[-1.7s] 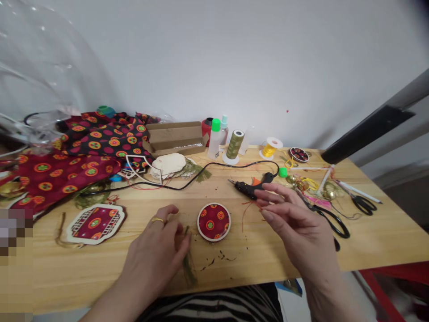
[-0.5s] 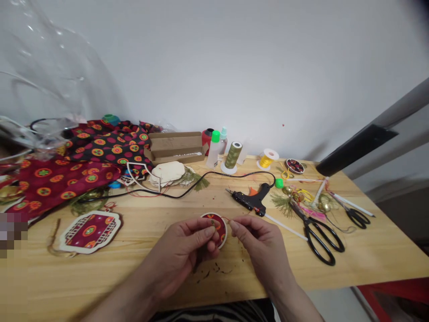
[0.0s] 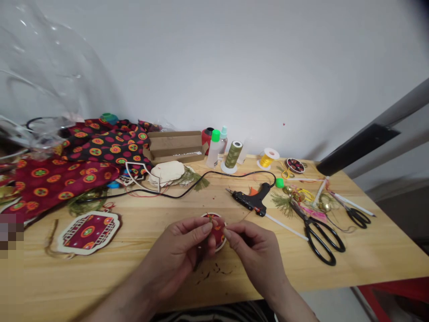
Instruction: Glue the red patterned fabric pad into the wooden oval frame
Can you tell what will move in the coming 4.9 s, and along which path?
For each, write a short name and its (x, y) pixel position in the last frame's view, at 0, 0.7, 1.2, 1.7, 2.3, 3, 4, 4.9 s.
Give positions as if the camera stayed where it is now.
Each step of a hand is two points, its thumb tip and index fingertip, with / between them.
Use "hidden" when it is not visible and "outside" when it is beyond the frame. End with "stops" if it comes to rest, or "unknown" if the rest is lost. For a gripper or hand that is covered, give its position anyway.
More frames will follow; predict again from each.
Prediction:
olive green tassel: (204, 247) (217, 234) (215, 229) (215, 230) hidden hidden hidden hidden
left hand: (217, 227)/(222, 223) (222, 235)/(226, 242) (218, 230)/(222, 230) (218, 228)/(219, 230) (221, 234)/(220, 244) (223, 237)/(218, 250) (220, 233)/(217, 249) (219, 235)/(217, 248)
right hand: (225, 233)/(220, 234) (221, 244)/(219, 221) (223, 235)/(216, 225) (229, 230)/(221, 230) (222, 225)/(218, 234) (218, 233)/(219, 239) stops

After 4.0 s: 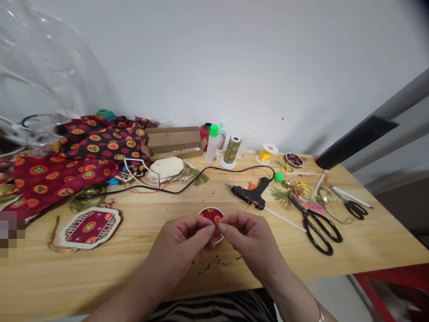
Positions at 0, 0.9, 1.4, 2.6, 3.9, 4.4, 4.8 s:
left hand: (219, 226)/(217, 240) (218, 227)/(216, 240) (217, 229)/(216, 240) (220, 230)/(219, 242) (220, 228)/(221, 235) (218, 224)/(217, 227) (218, 225)/(218, 229)

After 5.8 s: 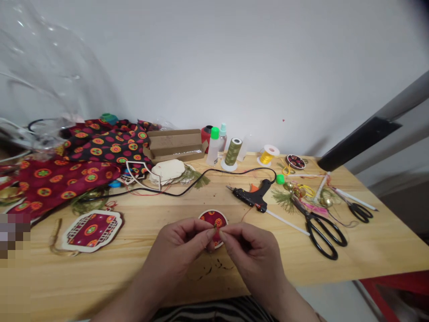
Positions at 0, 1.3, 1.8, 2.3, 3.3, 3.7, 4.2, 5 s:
olive green tassel: (216, 232) (217, 234) (217, 233) (217, 234) (199, 251) (196, 249) stops
left hand: (217, 231)/(217, 237) (218, 234)/(219, 240) (219, 234)/(220, 241) (219, 235)/(221, 238) (216, 226)/(219, 227) (216, 224)/(217, 232) (215, 226)/(218, 226) (217, 227)/(219, 228)

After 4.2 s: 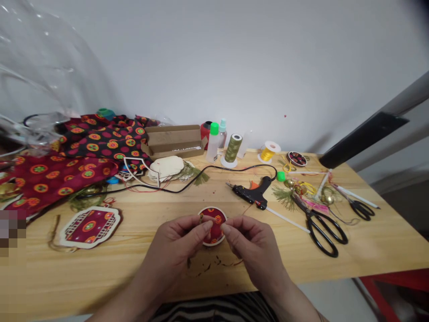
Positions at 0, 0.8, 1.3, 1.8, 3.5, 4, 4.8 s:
olive green tassel: (194, 245) (194, 246) (194, 247) (194, 247) (202, 241) stops
left hand: (213, 223)/(217, 223) (215, 224)/(217, 225) (217, 224)/(218, 230) (216, 224)/(216, 230) (214, 219)/(219, 226) (213, 221)/(216, 228) (209, 224)/(213, 239)

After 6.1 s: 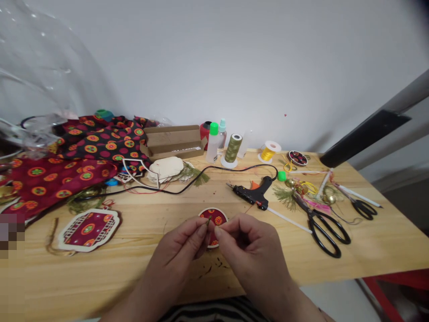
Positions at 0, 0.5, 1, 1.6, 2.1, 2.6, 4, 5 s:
left hand: (212, 226)/(214, 241) (212, 229)/(217, 239) (213, 230)/(221, 234) (214, 228)/(220, 239) (215, 228)/(216, 246) (216, 227)/(216, 246) (210, 232)/(223, 236) (215, 229)/(223, 230)
right hand: (217, 231)/(216, 246) (217, 233)/(218, 247) (218, 234)/(216, 246) (221, 228)/(217, 242) (221, 224)/(218, 234) (220, 224)/(218, 235) (212, 227)/(209, 224) (214, 221)/(218, 227)

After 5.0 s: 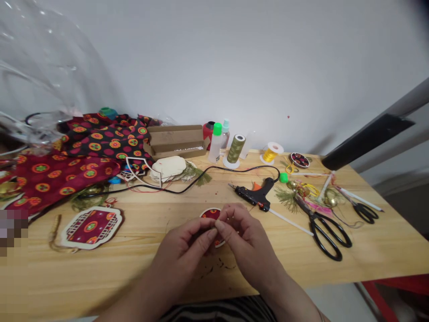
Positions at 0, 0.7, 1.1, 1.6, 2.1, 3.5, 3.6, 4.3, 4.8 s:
olive green tassel: hidden (199, 267) (196, 268) (194, 263) (193, 258) (189, 269) (189, 269) (186, 265) (185, 263)
thin brown cord: hidden (220, 220) (222, 217) (228, 217) (239, 216) (225, 217) (225, 217) (229, 218) (230, 216)
left hand: (218, 230)/(226, 231) (219, 229)/(226, 234) (220, 229)/(226, 244) (223, 236)/(227, 243) (216, 224)/(218, 225) (218, 232)/(215, 245) (218, 232)/(215, 244) (217, 231)/(215, 239) (215, 229)/(213, 233)
right hand: (218, 221)/(221, 228) (221, 212)/(225, 221) (223, 209)/(228, 216) (228, 205)/(232, 212) (243, 208)/(238, 219) (226, 212)/(228, 218) (227, 212)/(228, 218) (229, 214)/(231, 220) (231, 214)/(233, 219)

